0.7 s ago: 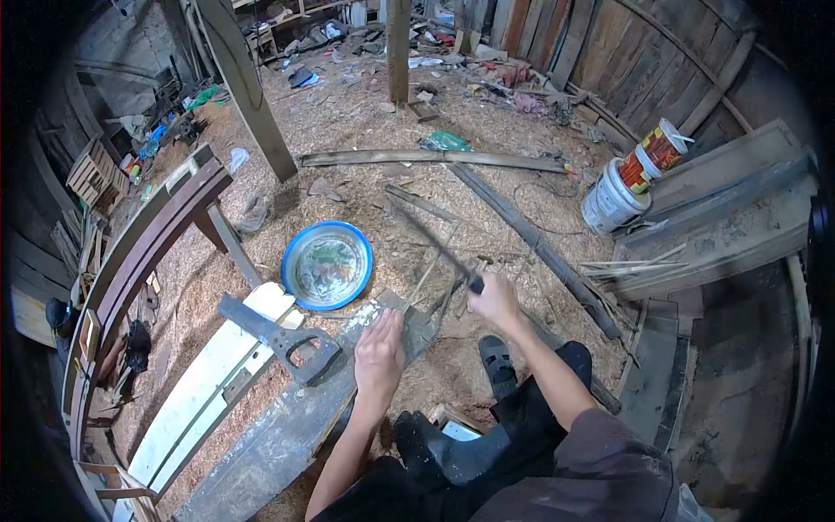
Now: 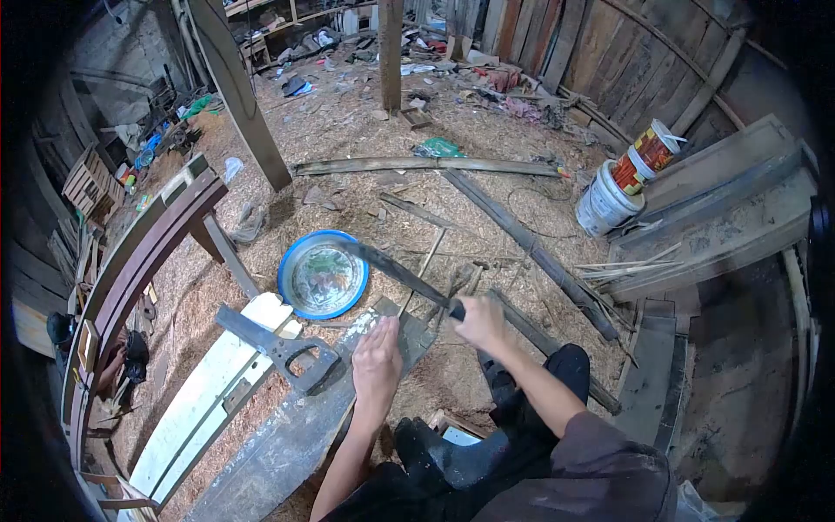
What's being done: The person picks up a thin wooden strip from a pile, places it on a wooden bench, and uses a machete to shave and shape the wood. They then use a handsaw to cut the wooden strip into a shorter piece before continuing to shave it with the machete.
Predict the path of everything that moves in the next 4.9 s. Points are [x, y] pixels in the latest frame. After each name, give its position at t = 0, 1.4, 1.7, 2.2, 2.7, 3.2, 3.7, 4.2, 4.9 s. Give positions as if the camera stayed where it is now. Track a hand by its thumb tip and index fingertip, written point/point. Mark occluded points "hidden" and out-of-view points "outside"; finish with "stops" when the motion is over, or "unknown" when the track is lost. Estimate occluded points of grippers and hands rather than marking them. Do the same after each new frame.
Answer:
machete with black handle: [404, 277] [440, 248] [442, 242] [418, 275] [445, 257] [432, 255] [424, 299] [422, 308] [404, 304]
thin wooden strip: [398, 316] [400, 315] [401, 315] [400, 314] [401, 315] [399, 314] [380, 347] [397, 327] [396, 325]
left hand: [388, 343]/[393, 320] [389, 338]/[395, 317] [390, 342]/[396, 321] [389, 341]/[395, 320] [388, 340]/[395, 318] [388, 339]/[394, 319] [377, 360]/[375, 350] [396, 331]/[386, 306] [395, 327]/[371, 302]
right hand: [452, 313]/[456, 309] [465, 289]/[468, 286] [469, 287]/[472, 285] [456, 312]/[461, 298] [460, 308]/[467, 301] [456, 299]/[465, 299] [467, 344]/[474, 340] [459, 351]/[471, 341] [434, 326]/[463, 324]

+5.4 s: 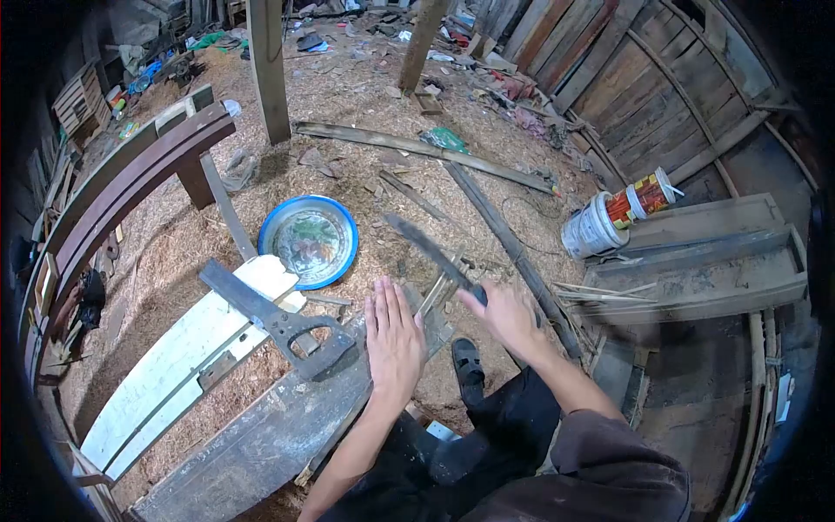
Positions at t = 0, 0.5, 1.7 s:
machete with black handle: [440, 260] [435, 271] [427, 290]
right hand: [459, 296]/[485, 296] [464, 300]/[486, 297] [465, 325]/[480, 316]

